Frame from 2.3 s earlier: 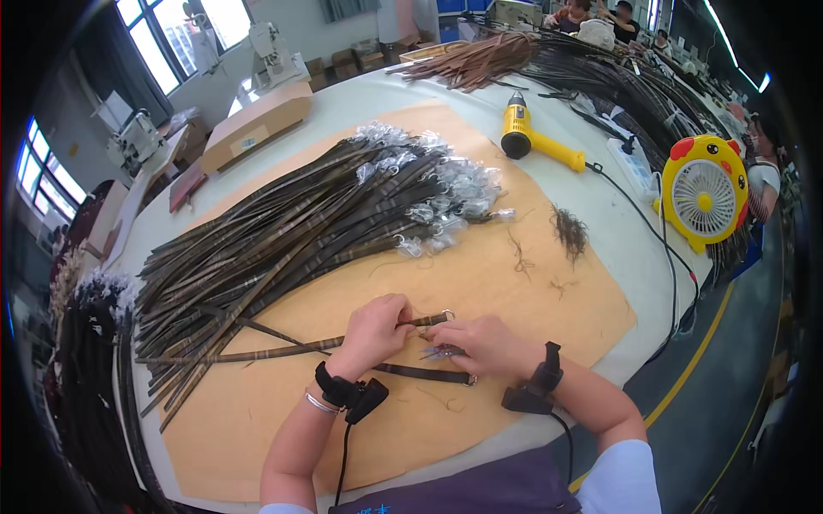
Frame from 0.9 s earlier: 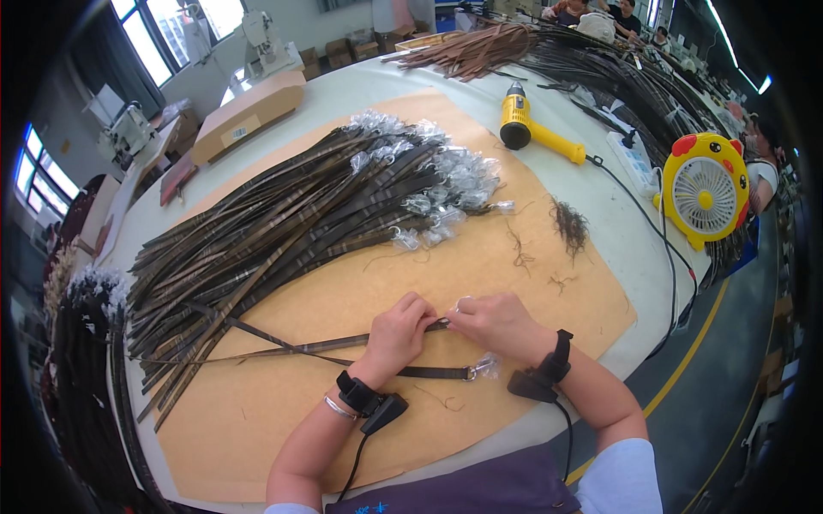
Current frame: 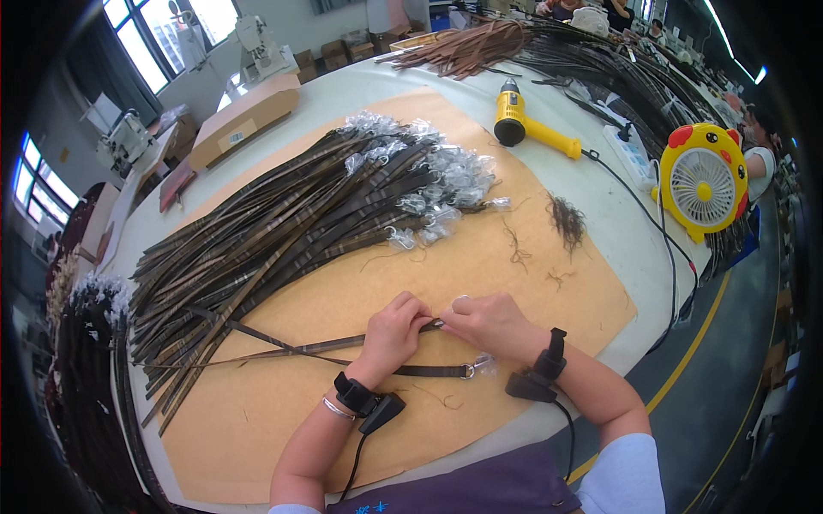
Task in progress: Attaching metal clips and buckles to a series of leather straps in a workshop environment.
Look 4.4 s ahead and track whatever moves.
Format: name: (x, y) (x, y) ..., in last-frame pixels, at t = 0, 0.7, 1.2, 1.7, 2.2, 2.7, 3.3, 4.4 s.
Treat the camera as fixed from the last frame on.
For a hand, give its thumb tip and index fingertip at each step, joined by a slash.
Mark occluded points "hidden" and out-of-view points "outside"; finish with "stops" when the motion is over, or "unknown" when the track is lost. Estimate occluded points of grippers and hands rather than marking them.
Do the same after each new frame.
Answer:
metal thread snips: (446, 323) (491, 261) (502, 238) (470, 269) (469, 286) (443, 299) (431, 312) (429, 313)
brown leather strap with clip: (302, 348) (293, 373) stops
left hand: (427, 318)/(425, 315) (443, 290)/(457, 250) (336, 235)/(328, 226) (313, 338)/(318, 323) (413, 307)/(406, 297) (421, 307)/(416, 305) stops
right hand: (447, 329)/(459, 323) (482, 268)/(473, 282) (494, 243)/(486, 260) (463, 273)/(459, 271) (459, 290)/(458, 275) (448, 306)/(444, 290) (438, 322)/(439, 310) (434, 320)/(438, 315)

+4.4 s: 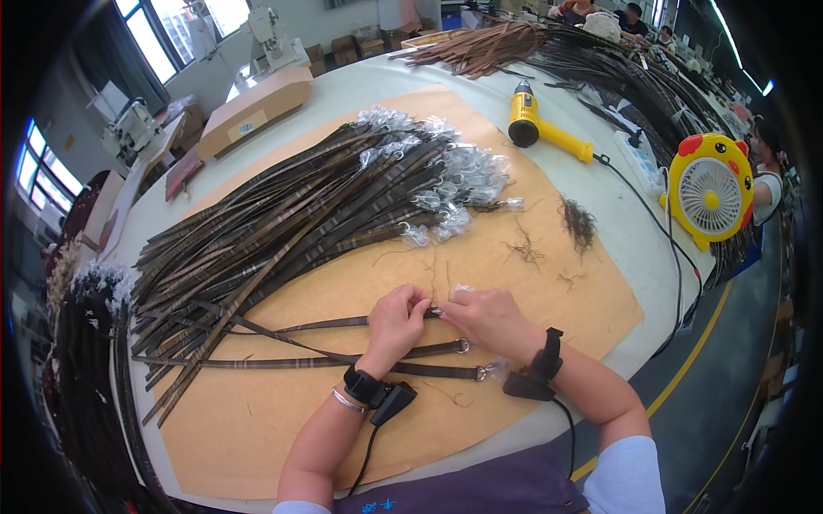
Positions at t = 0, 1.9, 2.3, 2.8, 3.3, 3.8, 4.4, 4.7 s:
metal thread snips: (440, 310) (470, 302) (473, 300) (449, 314) (448, 315) (445, 317) (481, 260) (502, 234)
left hand: (426, 302)/(422, 300) (439, 320)/(434, 314) (440, 317)/(436, 310) (433, 309)/(430, 309) (431, 306)/(427, 308) (429, 305)/(425, 308) (414, 303)/(411, 277) (417, 337)/(411, 327)
right hand: (445, 318)/(449, 312) (462, 313)/(463, 293) (462, 309)/(461, 292) (457, 324)/(465, 318) (455, 323)/(463, 315) (452, 329)/(453, 317) (473, 271)/(468, 266) (498, 240)/(486, 241)

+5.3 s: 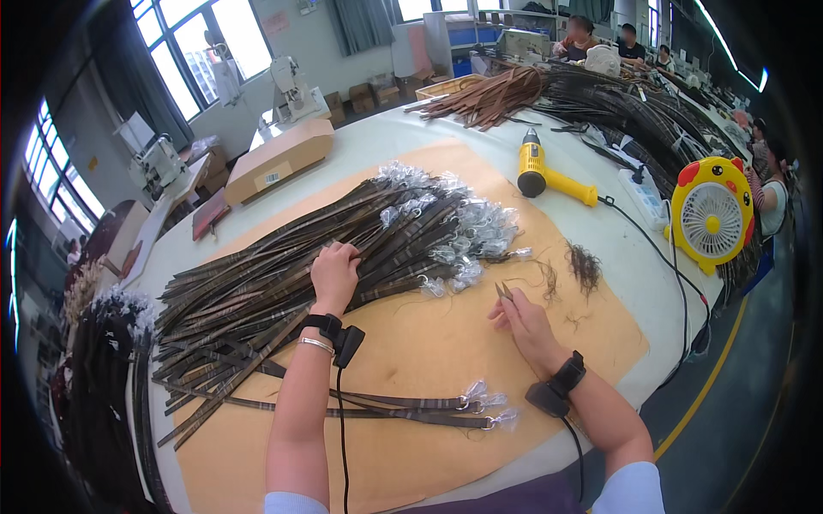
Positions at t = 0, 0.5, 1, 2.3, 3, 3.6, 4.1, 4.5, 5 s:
metal thread snips: (505, 294) (499, 298) (479, 337) (459, 351) (460, 349) (458, 349) (456, 348) (472, 336) (473, 340)
striped brown leather strap with clip: (321, 263) (318, 365) (325, 366) stops
left hand: (358, 260)/(355, 253) (375, 347)/(375, 347) (442, 351)/(435, 342) (442, 348)/(438, 345) (445, 349)/(445, 346) (440, 353)/(437, 345) (439, 348)/(437, 344) (444, 355)/(445, 347) (427, 338)/(422, 327)
right hand: (505, 301)/(501, 307) (497, 308)/(496, 306) (472, 351)/(477, 340) (466, 361)/(461, 344) (468, 359)/(463, 346) (469, 356)/(464, 346) (464, 359)/(461, 346) (468, 343)/(466, 332) (467, 343)/(460, 331)

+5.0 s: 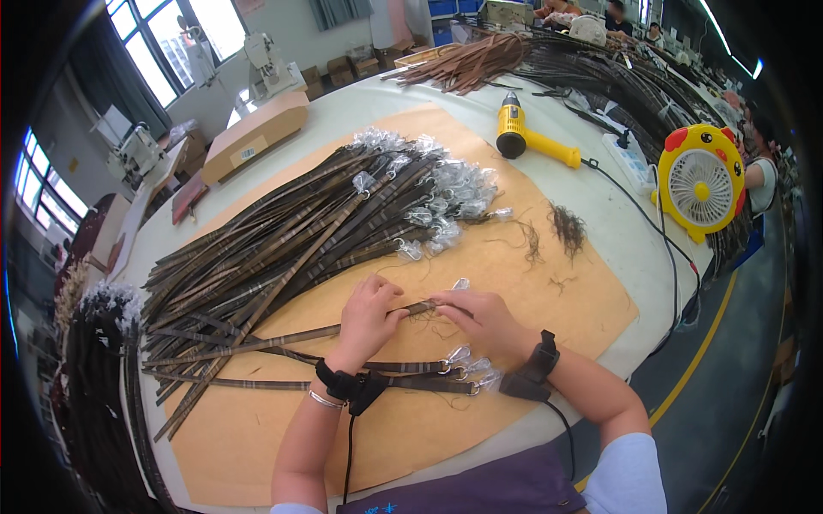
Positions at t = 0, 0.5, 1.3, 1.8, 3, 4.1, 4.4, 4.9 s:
metal thread snips: (451, 306) (505, 249) (457, 314) (447, 323) (445, 323) (468, 307) (410, 303) (503, 227)
striped brown leather strap with clip: (302, 337) (301, 333) (305, 347) (307, 346) (308, 347) (300, 350) (300, 353) (307, 365)
left hand: (404, 306)/(398, 294) (398, 293)/(390, 292) (430, 323)/(427, 306) (431, 321)/(429, 320) (431, 321)/(427, 318) (401, 309)/(399, 282) (391, 344)/(385, 330) (355, 313)/(349, 306)
right hand: (445, 309)/(438, 297) (495, 259)/(493, 243) (455, 320)/(455, 307) (458, 333)/(458, 320) (456, 331)/(462, 324) (456, 316)/(456, 311) (417, 305)/(411, 314) (500, 235)/(492, 247)

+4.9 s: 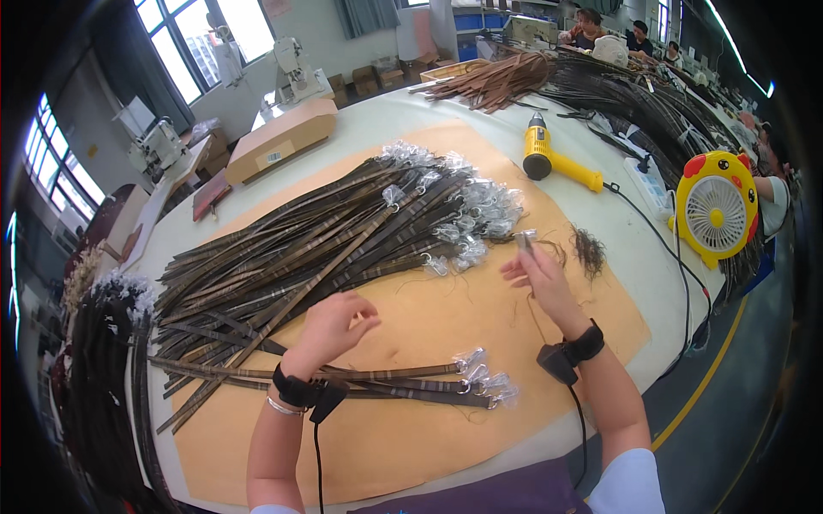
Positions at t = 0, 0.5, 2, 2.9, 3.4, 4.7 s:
metal thread snips: (526, 247) (507, 276) (453, 327) (448, 322) (447, 327) (473, 306)
striped tan leather strap with clip: hidden (331, 250) (328, 363) stops
left hand: (377, 325)/(370, 317) (370, 243)/(361, 234) (440, 333)/(435, 330) (436, 329)/(432, 328) (431, 324)/(429, 327) (432, 335)/(424, 327)
right hand: (523, 254)/(514, 265) (503, 282)/(495, 295) (463, 337)/(458, 318) (458, 334)/(453, 322) (456, 336)/(451, 323) (472, 315)/(472, 296)

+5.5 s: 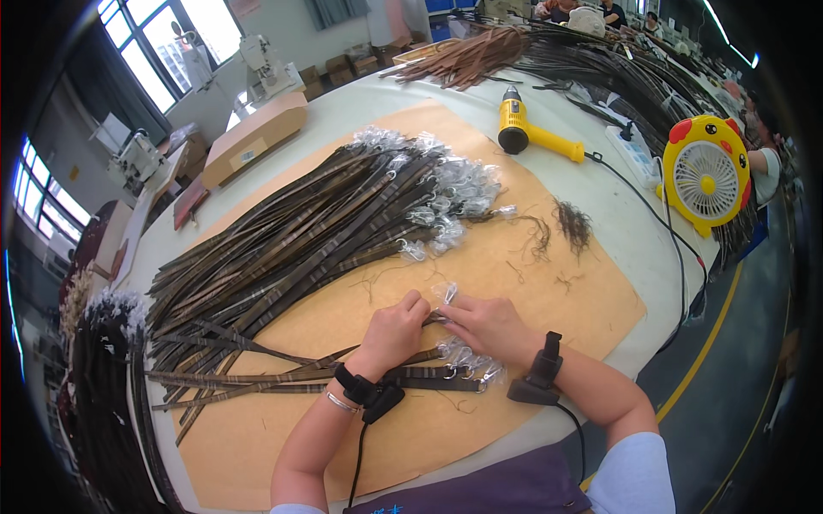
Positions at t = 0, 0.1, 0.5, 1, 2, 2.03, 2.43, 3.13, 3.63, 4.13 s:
metal thread snips: (444, 319) (443, 318) (439, 315) (439, 319) (448, 317) (451, 314) (456, 319) (462, 268) (494, 246) (455, 276)
striped tan leather strap with clip: (319, 362) (320, 363) (327, 361) (323, 366) (314, 391) (310, 394) (309, 388) (326, 379) stops
dark brown leather strap with clip: hidden hidden hidden hidden hidden hidden hidden (316, 260) (303, 322) (310, 322)
left hand: (426, 316)/(423, 314) (427, 317)/(425, 314) (425, 314)/(424, 313) (418, 316)/(418, 310) (403, 299)/(407, 287) (401, 296)/(406, 283) (398, 338)/(393, 319) (353, 252)/(346, 235) (330, 313)/(331, 308) (419, 303)/(417, 285)
right hand: (450, 328)/(446, 312) (449, 328)/(445, 312) (451, 324)/(446, 318) (446, 329)/(443, 313) (443, 321)/(444, 318) (443, 319)/(444, 315) (449, 327)/(451, 317) (463, 265)/(451, 277) (489, 250)/(482, 254) (457, 285)/(453, 274)

